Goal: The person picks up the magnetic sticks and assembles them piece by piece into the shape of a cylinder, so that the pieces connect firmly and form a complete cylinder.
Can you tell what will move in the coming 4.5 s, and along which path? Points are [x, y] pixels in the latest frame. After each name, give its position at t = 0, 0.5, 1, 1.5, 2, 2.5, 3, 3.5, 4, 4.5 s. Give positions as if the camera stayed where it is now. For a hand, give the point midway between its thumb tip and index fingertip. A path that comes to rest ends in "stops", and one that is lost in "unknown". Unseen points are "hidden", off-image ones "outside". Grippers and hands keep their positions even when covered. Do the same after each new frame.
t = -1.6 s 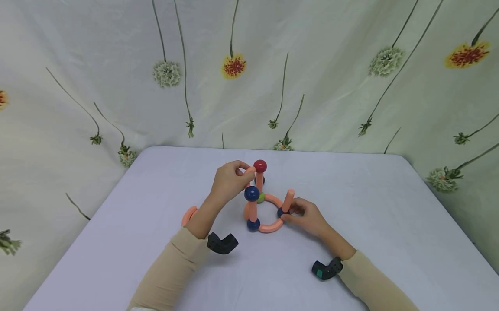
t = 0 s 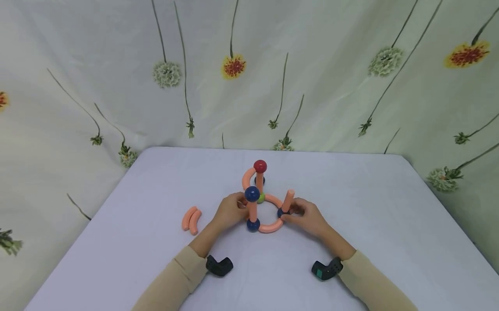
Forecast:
blue magnetic ball: [263, 181] [263, 181] [263, 181] [263, 181] [263, 181] [262, 181] [269, 182] [275, 181] [279, 181] [283, 188]
right hand: [272, 211] [272, 212] [274, 210] [267, 182] [253, 180] [252, 183] [260, 182] [267, 182] [271, 182] [274, 189]

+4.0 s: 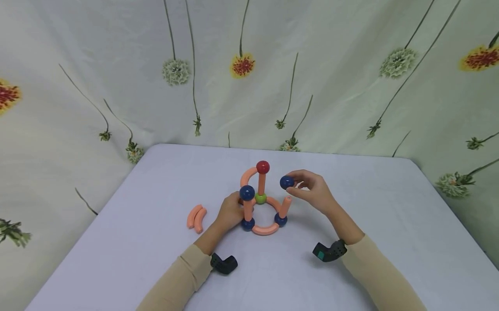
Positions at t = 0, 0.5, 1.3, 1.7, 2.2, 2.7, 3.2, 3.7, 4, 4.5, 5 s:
magnetic stick and ball frame: [264, 206] [264, 205] [265, 205] [264, 205] [266, 206] [267, 207] [269, 207] [275, 200] stops
curved peach magnetic stick: [246, 175] [246, 175] [246, 175] [246, 175] [250, 175] [254, 176] [258, 175] [269, 168] [270, 166] [272, 165] [276, 167]
blue magnetic ball: [286, 182] [290, 190] [285, 189] [287, 189] [288, 195] [289, 200] [290, 199] [294, 195] [293, 195] [288, 196] [282, 199]
right hand: [278, 183] [281, 190] [276, 191] [274, 200] [266, 217] [269, 218] [271, 221] [277, 218] [276, 218] [272, 222] [268, 226]

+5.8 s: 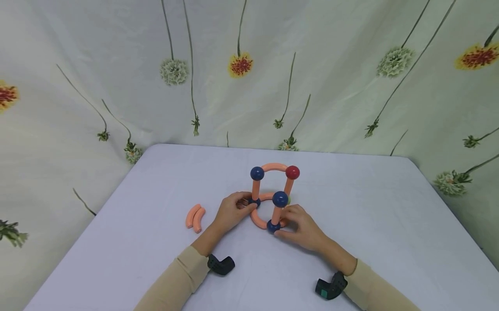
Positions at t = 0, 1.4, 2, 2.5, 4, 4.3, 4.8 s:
curved peach magnetic stick: [197, 219] hidden [200, 215] [204, 215] [249, 192] [252, 191] [257, 191]
left hand: [245, 200] [204, 209] [193, 213] [197, 214] [241, 184] [243, 183] [245, 180]

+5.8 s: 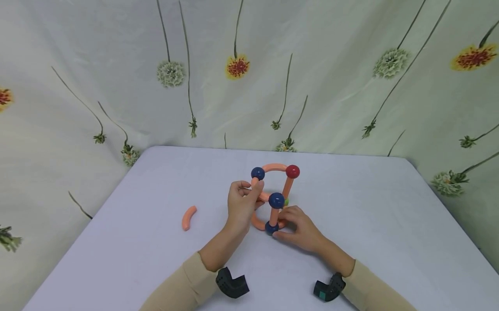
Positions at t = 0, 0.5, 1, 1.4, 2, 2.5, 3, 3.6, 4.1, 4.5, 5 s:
magnetic stick and ball frame: [271, 199] [271, 199] [271, 199] [271, 199] [272, 199] [271, 200] [271, 199] [272, 200] [269, 204] [266, 207] [265, 207]
curved peach magnetic stick: [274, 167] [274, 167] [274, 167] [274, 167] [274, 167] [275, 167] [277, 167] [285, 171] [287, 179] stops
blue magnetic ball: [277, 200] [277, 200] [277, 200] [277, 200] [277, 200] [275, 201] [273, 201] [263, 200] [251, 200] [245, 198] [245, 196]
curved peach magnetic stick: [259, 193] [258, 192] [258, 191] [257, 190] [257, 190] [256, 191] [256, 189] [254, 182] [251, 181] stops
left hand: [246, 182] [246, 181] [241, 182] [232, 190] [245, 201] [245, 201] [246, 200] [251, 193] [258, 194] [262, 197] [262, 196]
right hand: [263, 227] [264, 227] [264, 227] [265, 225] [276, 196] [272, 198] [272, 199] [276, 208] [273, 221] [269, 227] [267, 226]

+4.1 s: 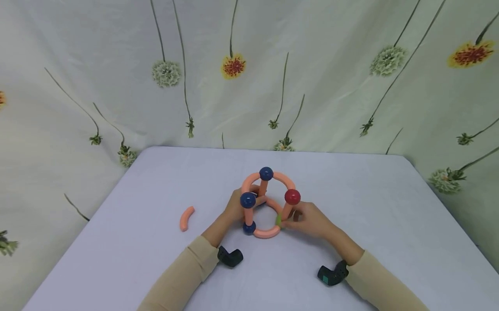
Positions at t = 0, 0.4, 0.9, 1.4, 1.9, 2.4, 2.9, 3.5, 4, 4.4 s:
curved peach magnetic stick: [185, 218] [185, 218] [185, 218] [185, 218] [185, 218] [185, 218] [185, 218] [186, 218] [188, 217] [205, 221]
left hand: [255, 193] [259, 196] [260, 196] [258, 196] [244, 199] [209, 199] [187, 203] [181, 211] [182, 209] [197, 213]

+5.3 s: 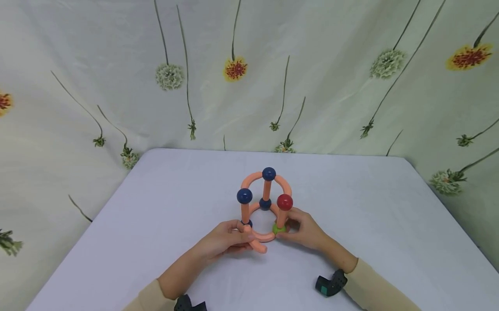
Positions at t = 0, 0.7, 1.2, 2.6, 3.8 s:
curved peach magnetic stick: [253, 242] [260, 222] [261, 213] [265, 210] [264, 209]
left hand: [242, 233] [249, 216] [249, 207] [254, 203] [253, 203]

